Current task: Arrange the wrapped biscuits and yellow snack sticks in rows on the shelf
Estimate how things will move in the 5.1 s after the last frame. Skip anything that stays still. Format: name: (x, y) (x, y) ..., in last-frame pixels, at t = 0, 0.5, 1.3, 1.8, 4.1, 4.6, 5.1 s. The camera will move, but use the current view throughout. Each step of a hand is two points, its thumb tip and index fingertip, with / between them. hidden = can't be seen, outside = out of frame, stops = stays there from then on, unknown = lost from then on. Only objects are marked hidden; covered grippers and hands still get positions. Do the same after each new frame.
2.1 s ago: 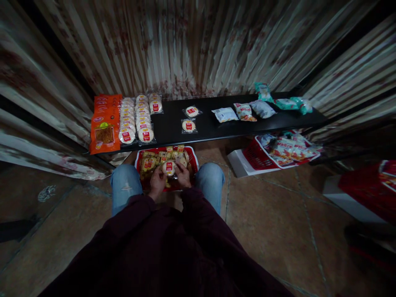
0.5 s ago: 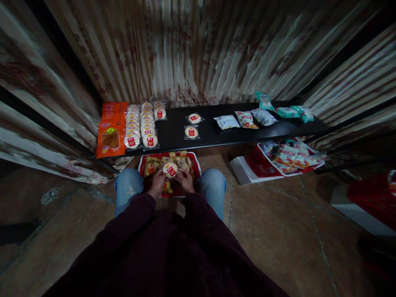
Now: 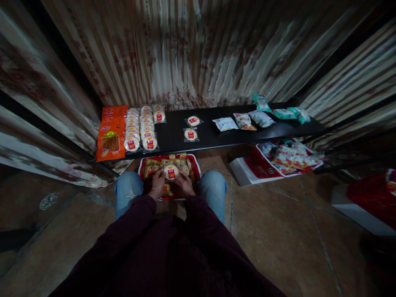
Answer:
round wrapped biscuit with red label: (171, 172) (175, 171) (164, 173) (168, 173) (173, 150) (174, 138) (172, 129)
left hand: (165, 173)/(164, 170) (167, 175)/(166, 169) (163, 176)/(162, 171) (165, 175)/(164, 172) (166, 154)/(167, 150) (167, 145)/(167, 140) (170, 137)/(169, 131)

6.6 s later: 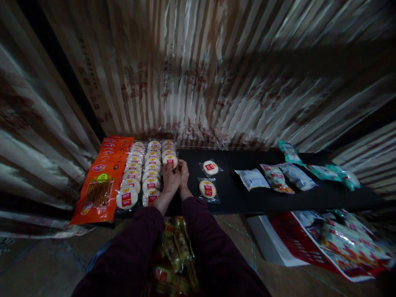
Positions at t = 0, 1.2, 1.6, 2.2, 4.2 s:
left hand: (175, 171)/(173, 163) (176, 171)/(179, 165) (175, 171)/(179, 166) (178, 180)/(182, 177) (152, 266)/(151, 261)
right hand: (178, 170)/(178, 162) (174, 169)/(175, 164) (175, 170)/(175, 164) (179, 179)/(177, 171) (168, 287)/(163, 267)

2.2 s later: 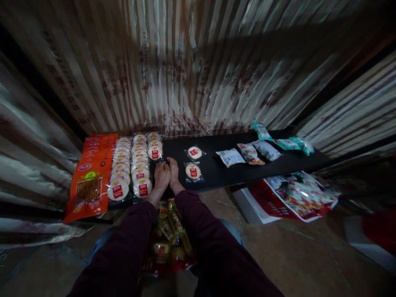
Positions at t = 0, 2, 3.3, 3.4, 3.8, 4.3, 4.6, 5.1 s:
round wrapped biscuit with red label: hidden (161, 233) (172, 225) (170, 228) (167, 227) (164, 230) stops
left hand: (165, 166)/(169, 164) (151, 242)/(149, 239) (156, 240)/(159, 230) (158, 242)/(160, 230) (159, 240)/(160, 230) (156, 238)/(157, 234) stops
right hand: (167, 166)/(165, 159) (166, 255)/(160, 241) (177, 231)/(178, 220) unknown

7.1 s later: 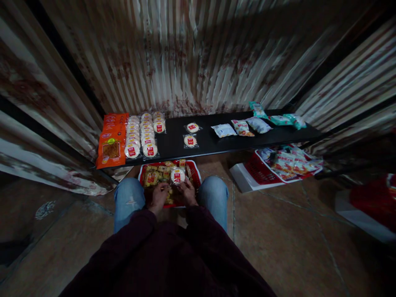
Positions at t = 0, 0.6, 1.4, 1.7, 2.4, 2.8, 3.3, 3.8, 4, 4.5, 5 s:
round wrapped biscuit with red label: (178, 176) (167, 177) (173, 179) (173, 179) (173, 180) (173, 181) (173, 178) (172, 174) (172, 172) (173, 168) (172, 151)
left hand: (169, 188)/(167, 185) (166, 181)/(166, 180) (171, 186)/(170, 182) (173, 188)/(171, 184) (169, 186)/(168, 184) (168, 185)/(167, 184) (167, 182)/(166, 181) (167, 178)/(166, 177) (167, 177)/(166, 176) (166, 174)/(166, 172) (165, 157)/(165, 156)
right hand: (181, 181)/(181, 175) (171, 188)/(170, 183) (172, 186)/(172, 180) (174, 184)/(173, 181) unknown

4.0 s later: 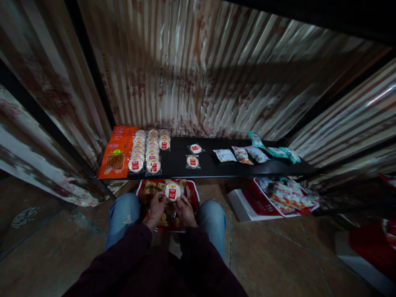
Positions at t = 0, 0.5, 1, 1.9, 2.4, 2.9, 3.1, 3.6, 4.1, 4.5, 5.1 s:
round wrapped biscuit with red label: (173, 191) (174, 187) (176, 170) (176, 153) (170, 150) (167, 147) stops
left hand: (167, 197)/(166, 195) (166, 193)/(166, 191) (168, 175)/(168, 173) (173, 165)/(169, 156) (172, 158)/(170, 154) (170, 156)/(169, 151) (170, 155)/(168, 151) (169, 154)/(168, 150) (171, 156)/(171, 154) (173, 167)/(175, 165) (173, 207)/(174, 204)
right hand: (178, 199)/(180, 196) (179, 193)/(179, 188) (179, 176)/(180, 173) unknown

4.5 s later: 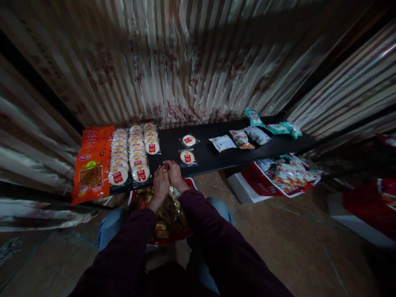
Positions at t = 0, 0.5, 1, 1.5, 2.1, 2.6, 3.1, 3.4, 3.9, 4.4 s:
left hand: (164, 171)/(167, 166) (171, 217)/(172, 211) (159, 226)/(157, 213) (144, 224)/(141, 217) (160, 231)/(162, 216) (146, 208)/(143, 199) (148, 212)/(146, 204) (158, 213)/(156, 202) (172, 220)/(176, 208) (145, 227)/(143, 220)
right hand: (167, 167)/(162, 164) (175, 209)/(171, 206) (184, 213)/(183, 207) (182, 217)/(188, 208) (175, 215)/(179, 205) (175, 213)/(174, 209) (171, 194)/(174, 182) (170, 214)/(166, 205) (176, 211)/(179, 198) (156, 224)/(152, 214)

